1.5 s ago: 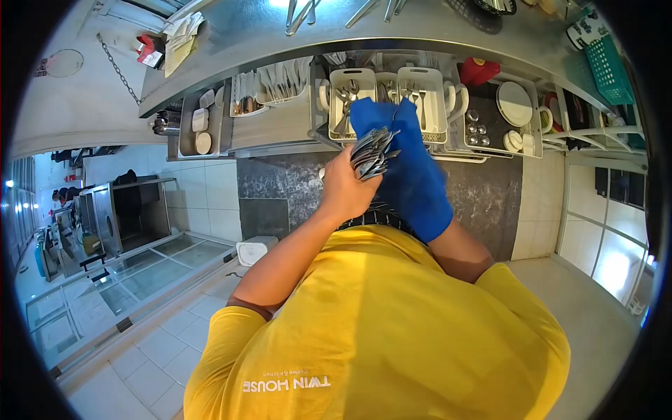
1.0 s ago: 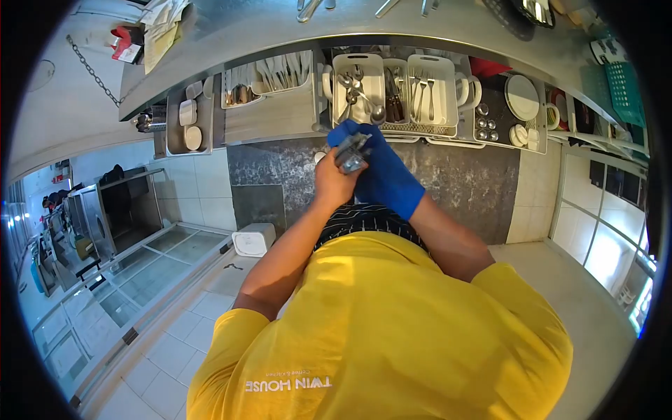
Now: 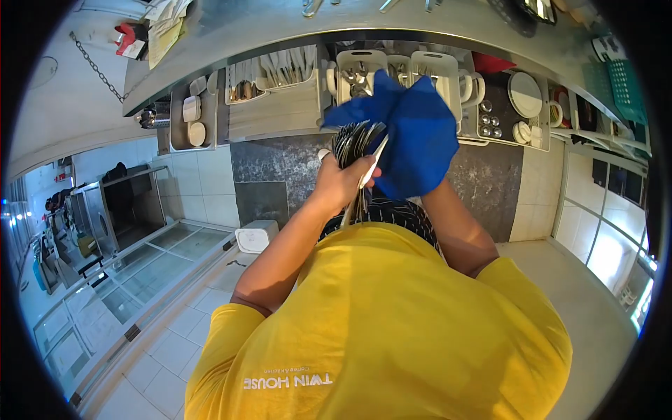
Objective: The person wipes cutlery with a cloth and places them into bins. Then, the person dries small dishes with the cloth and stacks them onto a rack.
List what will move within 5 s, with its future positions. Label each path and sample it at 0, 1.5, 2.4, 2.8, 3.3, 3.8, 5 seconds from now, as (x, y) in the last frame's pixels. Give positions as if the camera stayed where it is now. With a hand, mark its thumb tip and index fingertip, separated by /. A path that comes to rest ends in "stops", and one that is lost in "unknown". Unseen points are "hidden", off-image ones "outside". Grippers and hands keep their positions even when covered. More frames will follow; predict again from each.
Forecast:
blue cloth: (412, 131) (433, 157) (477, 138) (472, 148) (451, 183) (416, 159) (472, 136)
bundle of cutlery: (355, 152) (386, 144) (415, 151) (430, 187) (414, 173) (373, 158) (422, 175)
steel fork: (376, 155) (441, 111) hidden hidden hidden hidden hidden
steel fork: hidden hidden hidden (464, 134) (462, 121) (444, 101) hidden
steel spoon: hidden hidden hidden hidden hidden (380, 141) (458, 147)
left hand: (372, 157)/(373, 157) (409, 150)/(395, 148) (434, 168)/(424, 161) (428, 193)/(422, 177) (420, 188)/(414, 167) (390, 148)/(385, 149) (438, 193)/(428, 172)
right hand: (383, 139)/(390, 125) (410, 143)/(418, 142) (466, 113)/(450, 103) (451, 131)/(455, 109) (452, 143)/(418, 135) (416, 125)/(408, 127) (458, 120)/(450, 115)

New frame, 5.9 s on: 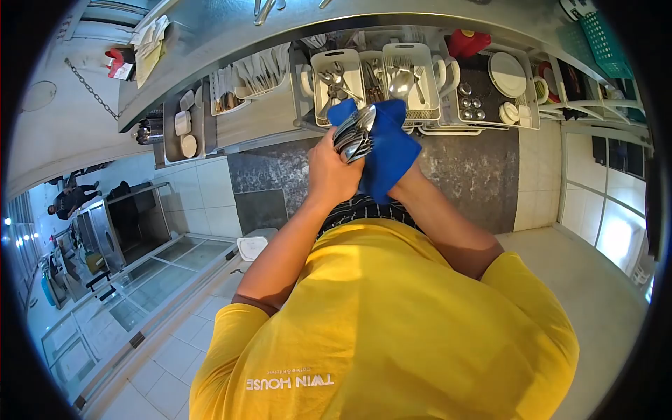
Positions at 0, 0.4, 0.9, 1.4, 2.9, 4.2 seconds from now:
blue cloth: (388, 149) (350, 156) (327, 135) (359, 89) (375, 164) (380, 112)
bundle of cutlery: (355, 134) (326, 143) (281, 150) (318, 140) (354, 151) (281, 159)
steel spoon: (399, 89) (358, 102) (298, 92) hidden hidden hidden
steel spoon: hidden hidden (290, 133) (352, 119) (393, 100) hidden
left hand: (365, 152)/(355, 138) (331, 150)/(326, 145) (288, 139)/(294, 142) (339, 152)/(342, 146) (368, 158)/(357, 143) (291, 142)/(291, 145)
right hand: (374, 116)/(359, 120) (328, 133)/(318, 150) (303, 136)/(305, 135) (365, 71)/(354, 64) (369, 141)/(357, 144) (348, 130)/(343, 85)

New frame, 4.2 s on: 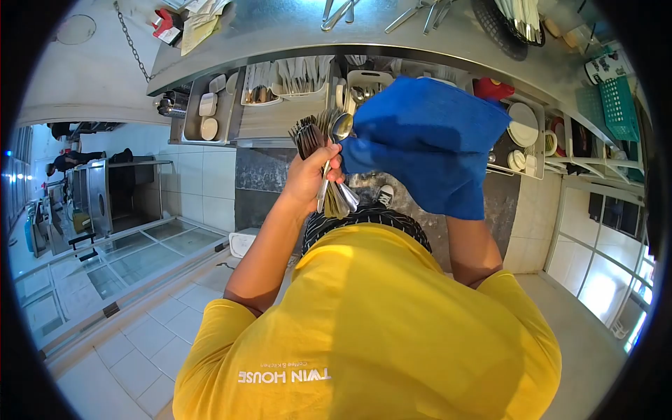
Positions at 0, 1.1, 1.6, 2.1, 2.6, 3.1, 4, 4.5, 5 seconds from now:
blue cloth: (430, 139) (464, 172) (453, 179) (421, 186) (253, 77) (217, 100) (339, 90) (439, 133) (457, 106)
bundle of cutlery: (322, 160) (390, 165) (395, 154) (363, 149) (212, 140) (211, 102) (295, 80) (351, 102) (365, 132)
small steel spoon: (336, 136) (419, 148) (374, 100) (324, 57) (278, 25) (257, 13) stops
steel fork: hidden hidden hidden hidden (252, 132) (285, 104) (374, 45) (458, 67) (451, 8)
left hand: (336, 147)/(334, 149) (414, 176)/(406, 184) (414, 165)/(405, 169) (383, 156)/(370, 142) (215, 124)/(220, 121) (221, 101)/(224, 107) (311, 88)/(312, 89) (385, 98)/(376, 103) (375, 111)/(383, 114)
right hand: (402, 148)/(403, 109) (436, 159)/(439, 125) (434, 159)/(431, 127) (394, 172)/(393, 134) (244, 73)/(228, 45) (207, 114)/(205, 70) (294, 84)/(292, 53) (397, 106)/(397, 81) (436, 82)/(413, 79)

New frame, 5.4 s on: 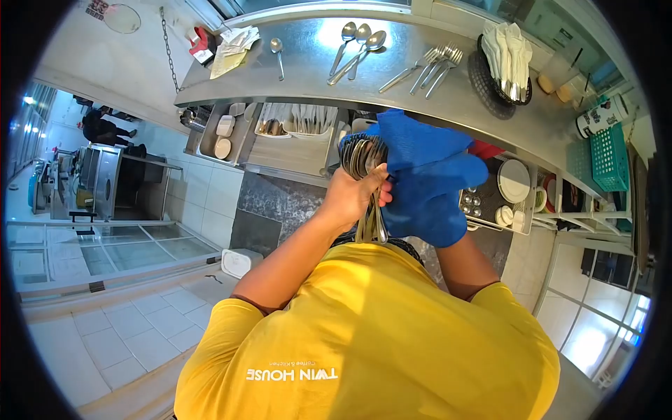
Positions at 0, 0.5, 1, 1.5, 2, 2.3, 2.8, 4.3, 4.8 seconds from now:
blue cloth: (425, 173) (399, 155) (338, 132) (320, 137) (338, 177) (352, 216) (411, 191) (428, 190) (422, 146)
bundle of cutlery: (364, 170) (351, 174) (299, 149) (270, 147) (307, 178) (341, 181) (353, 186) (387, 189) (347, 172)
steel fork: hidden (378, 166) (314, 147) (304, 134) hidden hidden hidden hidden hidden
steel fork: hidden hidden (314, 157) (286, 159) (323, 166) (341, 170) (365, 176) (449, 129) (428, 59)
left hand: (385, 170)/(386, 171) (372, 176)/(368, 173) (315, 156)/(318, 156) (282, 157)/(287, 158) (307, 190)/(310, 183) (344, 193)/(340, 177) (365, 176)/(366, 184) (395, 198)/(396, 187) (352, 154)/(360, 158)
right hand: (409, 162)/(390, 170) (364, 149)/(362, 144) (295, 132)/(311, 98) (279, 147)/(299, 111) (316, 153)/(325, 148) (338, 194)/(346, 192) (397, 169)/(392, 174) (393, 184)/(397, 165) (393, 133)/(416, 89)

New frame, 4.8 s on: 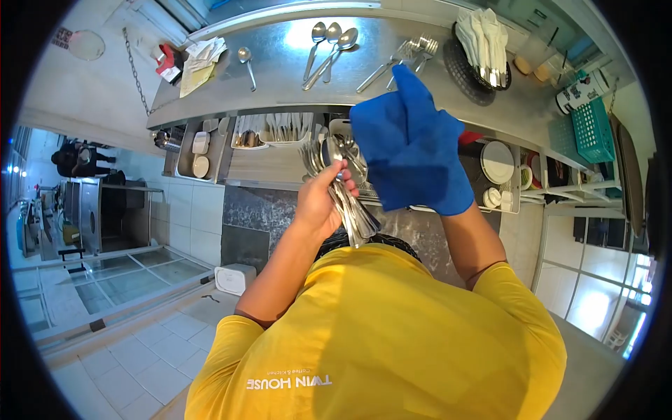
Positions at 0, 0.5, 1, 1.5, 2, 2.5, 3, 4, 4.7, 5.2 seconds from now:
blue cloth: (412, 147) (399, 187) (448, 169) (441, 187) (446, 185) (415, 207) (358, 195) (433, 178) (437, 198) (415, 230)
bundle of cutlery: (334, 181) (356, 179) (382, 192) (387, 213) (386, 213) (383, 213) (317, 211) (381, 187) (394, 191) (385, 203)
steel fork: (407, 55) (392, 65) stops
steel spoon: hidden hidden (420, 170) (421, 177) (424, 179) (400, 190) hidden hidden hidden hidden
left hand: (337, 161)/(345, 163) (376, 176)/(376, 178) (397, 204)/(392, 197) (393, 216)/(388, 213) (403, 213)/(395, 219) (390, 217)/(384, 213) (322, 193)/(326, 198) (389, 195)/(388, 196) (402, 203)/(401, 204) (392, 211)/(385, 200)
right hand: (379, 137)/(400, 88) (363, 173)/(385, 120) (426, 161)/(429, 118) (460, 159)/(433, 135) (429, 163)/(429, 131) (385, 184)/(389, 164) (338, 192)/(335, 172) (444, 138)/(419, 124) (450, 161)/(428, 139) (419, 192)/(404, 180)

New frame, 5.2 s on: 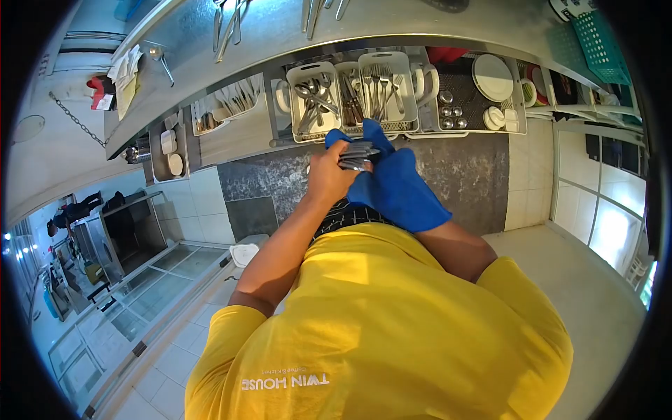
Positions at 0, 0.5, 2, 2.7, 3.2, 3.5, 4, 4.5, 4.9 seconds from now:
blue cloth: (397, 184) (393, 158) (422, 143) (358, 165) (319, 159) (337, 147) (391, 124) (385, 157) (401, 173)
bundle of cutlery: (355, 156) (329, 155) (366, 166) (320, 147) (273, 169) (294, 153) (343, 165) (348, 151) (363, 161)
steel spoon: hidden (335, 138) (384, 119) (344, 99) hidden hidden hidden hidden hidden
steel fork: hidden hidden hidden hidden hidden hidden (370, 112) (386, 70) (387, 98)
left hand: (366, 163)/(355, 152) (338, 143)/(344, 144) (356, 180)/(361, 166) (332, 156)/(320, 148) (273, 156)/(279, 154) (309, 146)/(314, 151) (349, 169)/(343, 178) (351, 160)/(351, 159) (361, 166)/(359, 156)
right hand: (392, 135)/(371, 125) (357, 110)/(332, 125) (429, 101)/(395, 48) (322, 159)/(326, 135) (292, 166)/(280, 131) (301, 120)/(285, 107) (336, 99)/(360, 38) (443, 109)/(366, 76) (411, 126)/(381, 134)

